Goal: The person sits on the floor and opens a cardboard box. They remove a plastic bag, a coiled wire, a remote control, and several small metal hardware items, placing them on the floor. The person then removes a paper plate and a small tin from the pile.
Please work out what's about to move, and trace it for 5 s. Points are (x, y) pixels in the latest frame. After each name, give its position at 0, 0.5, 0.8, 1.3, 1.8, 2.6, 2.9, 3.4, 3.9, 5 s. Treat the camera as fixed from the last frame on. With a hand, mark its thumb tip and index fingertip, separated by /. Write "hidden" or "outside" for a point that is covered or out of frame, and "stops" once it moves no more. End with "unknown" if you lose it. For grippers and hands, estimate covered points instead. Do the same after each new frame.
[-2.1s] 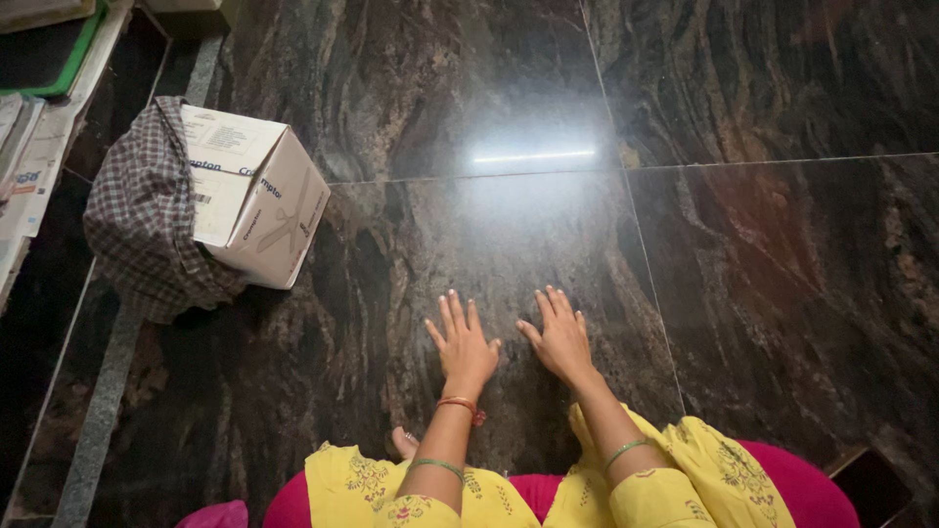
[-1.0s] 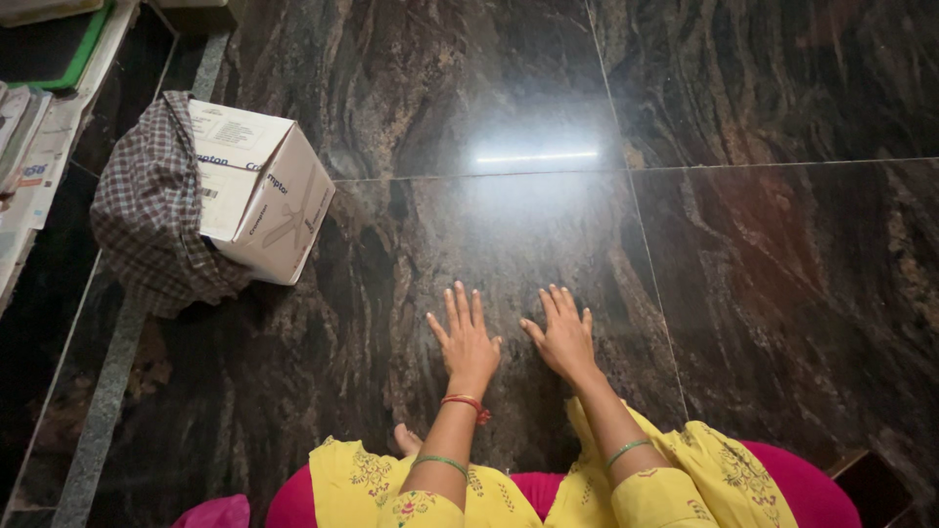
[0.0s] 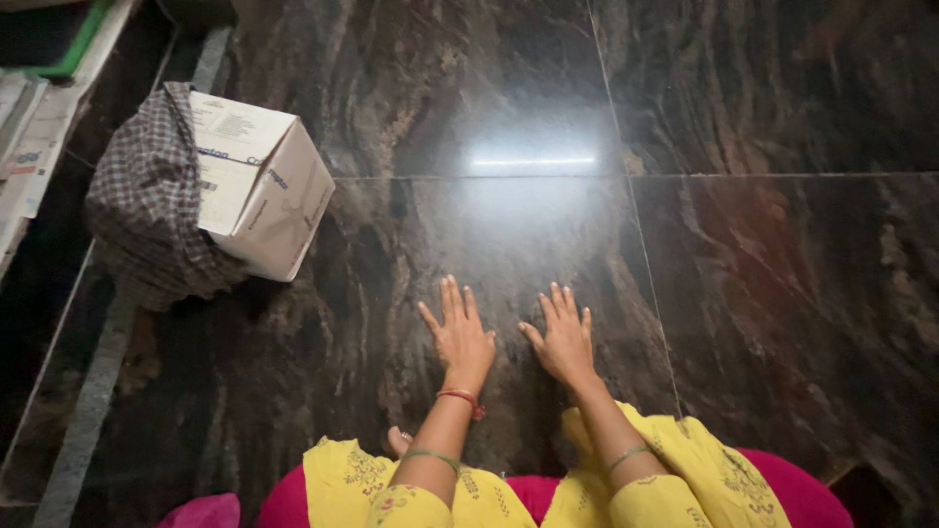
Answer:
white cardboard box: (244, 185) (244, 185) (244, 185) (253, 178) (263, 183) (367, 214) (397, 234) (390, 248) (398, 240) (398, 240)
checkered cloth: (150, 197) (150, 197) (150, 197) (150, 197) (150, 197) (150, 197) (150, 197) (337, 212) (347, 212) (190, 346)
left hand: (493, 334)/(464, 285) (366, 273)/(313, 243) (308, 250)/(233, 242) (232, 249)/(195, 270) (242, 256)/(215, 272) (348, 277)/(330, 288) (377, 286)/(352, 298) (379, 260)/(307, 250) (375, 251)/(361, 252) (155, 316)/(165, 311)
right hand: (522, 328)/(543, 295) (479, 335)/(488, 295) (418, 304)/(415, 264) (309, 181)/(323, 140) (278, 177)/(307, 122) (416, 227)/(459, 192) (447, 249)/(495, 218) (489, 292)/(508, 254) (467, 306)/(486, 257) (362, 280)/(378, 230)

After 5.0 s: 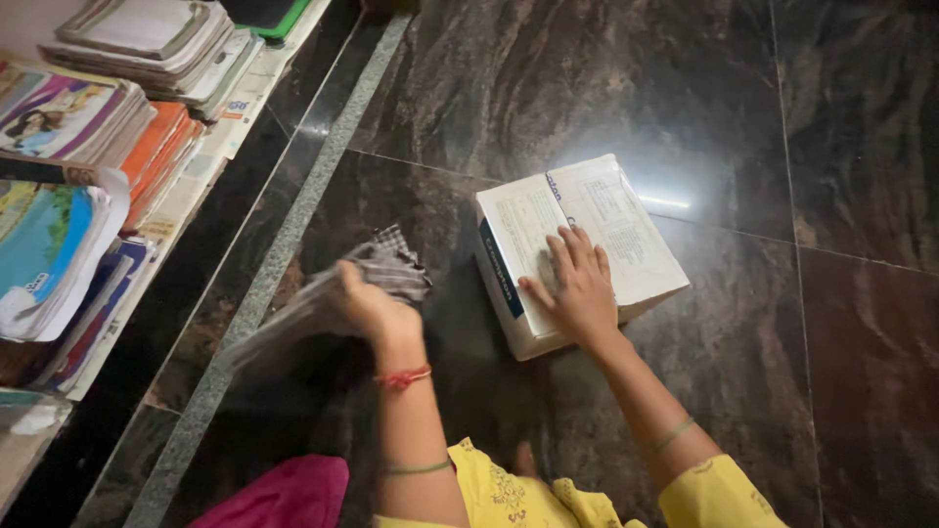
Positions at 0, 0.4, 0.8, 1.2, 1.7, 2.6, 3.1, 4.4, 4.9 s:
white cardboard box: (577, 255) (577, 255) (577, 255) (577, 255) (577, 255) (577, 255) (573, 251) (602, 262) (610, 264)
checkered cloth: (340, 293) (382, 300) (379, 298) (387, 318) (583, 330) (888, 518) stops
left hand: (339, 260)/(340, 257) (423, 264)/(401, 259) (462, 320)/(443, 297) (456, 331)/(452, 331) (566, 353)/(570, 329) (760, 412)/(732, 377) (574, 283)/(554, 252) (581, 332)/(546, 249) (575, 289)/(536, 241)
right hand: (524, 279)/(551, 237) (524, 280)/(548, 244) (527, 282)/(548, 248) (525, 278)/(544, 252) (583, 365)/(590, 282) (852, 424)/(871, 380) (652, 313)/(673, 270) (627, 328)/(686, 271) (716, 322)/(710, 287)

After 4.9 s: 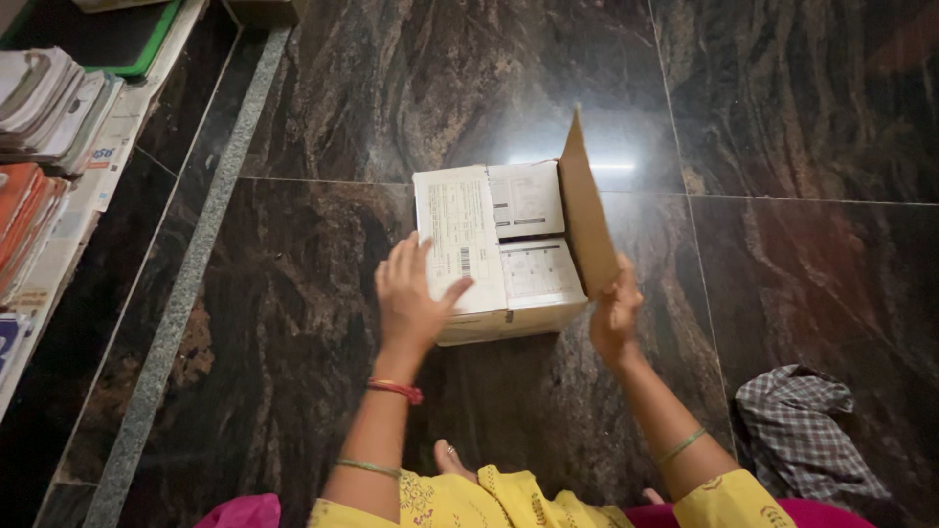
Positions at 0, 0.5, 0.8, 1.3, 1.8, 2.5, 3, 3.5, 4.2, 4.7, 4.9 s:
left hand: (473, 281)/(427, 240) (516, 297)/(488, 264) (366, 260)/(347, 257) (435, 279)/(391, 261) (420, 277)/(405, 257) (472, 275)/(418, 250) (480, 278)/(427, 277) (471, 307)/(468, 313) (493, 327)/(483, 312) (498, 327)/(484, 307) (500, 331)/(485, 302)
right hand: (609, 286)/(606, 250) (644, 285)/(661, 260) (646, 257)/(691, 238) (596, 259)/(623, 246) (585, 260)/(578, 254) (558, 279)/(576, 249) (566, 272)/(576, 253) (625, 260)/(584, 248) (565, 267)/(562, 260) (543, 287)/(549, 277) (542, 290)/(550, 277)

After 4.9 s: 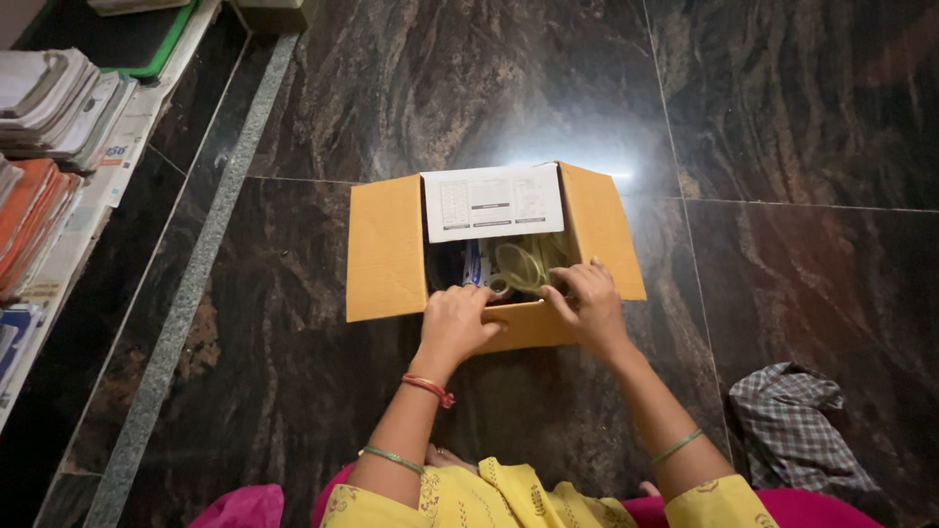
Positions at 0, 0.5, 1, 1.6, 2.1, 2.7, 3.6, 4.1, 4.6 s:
left hand: (505, 328)/(490, 299) (509, 334)/(490, 296) (507, 331)/(488, 297) (509, 322)/(491, 304) (506, 327)/(493, 301) (509, 336)/(497, 293) (504, 328)/(487, 301) (499, 324)/(485, 295) (500, 278)/(475, 255)
right hand: (548, 288)/(556, 275) (549, 287)/(555, 273) (547, 287)/(553, 273) (545, 280)/(547, 268) (536, 296)/(541, 273) (535, 308)/(541, 300) (530, 309)/(542, 300) (533, 312)/(539, 290) (539, 282)/(545, 270)

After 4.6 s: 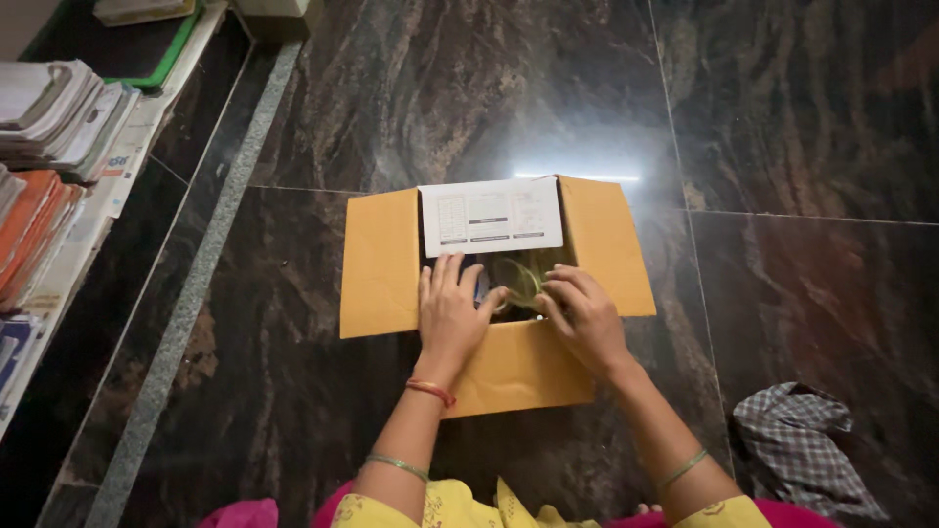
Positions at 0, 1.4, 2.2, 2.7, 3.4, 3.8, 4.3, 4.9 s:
yellow plastic bag with contents: (528, 279) (528, 279) (528, 279) (531, 249) (533, 258) (531, 267) (526, 254) (527, 247)
left hand: (503, 292)/(478, 269) (494, 296)/(441, 237) (493, 292)/(442, 235) (488, 281)/(442, 238) (466, 283)/(449, 245) (470, 280)/(452, 247) (467, 275)/(454, 249) (265, 457)/(247, 469)
right hand: (541, 298)/(548, 286) (517, 203)/(529, 138) (518, 208)/(521, 167) (530, 266)/(547, 230) (530, 291)/(547, 232) (546, 266)/(553, 243) (533, 258)/(544, 231) (499, 281)/(515, 259)

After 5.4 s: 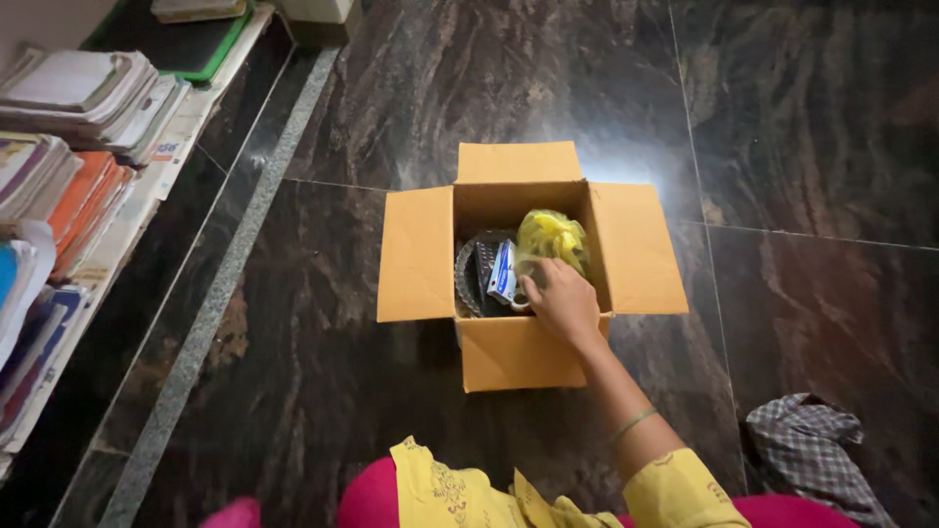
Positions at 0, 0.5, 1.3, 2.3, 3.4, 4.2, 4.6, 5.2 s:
pink cloth: (232, 515) (468, 467) (441, 458) stops
left hand: (378, 489)/(365, 492) (665, 509)/(658, 483) (611, 413)/(581, 408) (517, 299)/(511, 273) (513, 277)/(501, 251) (516, 269)/(507, 256) (519, 281)/(506, 259) (516, 296)/(501, 266)
right hand: (524, 278)/(535, 265) (512, 285)/(513, 273) (538, 263)/(531, 253) (562, 263)/(556, 232) (534, 277)/(541, 238) (532, 279)/(539, 238) (541, 281)/(540, 245) (569, 244)/(562, 222)

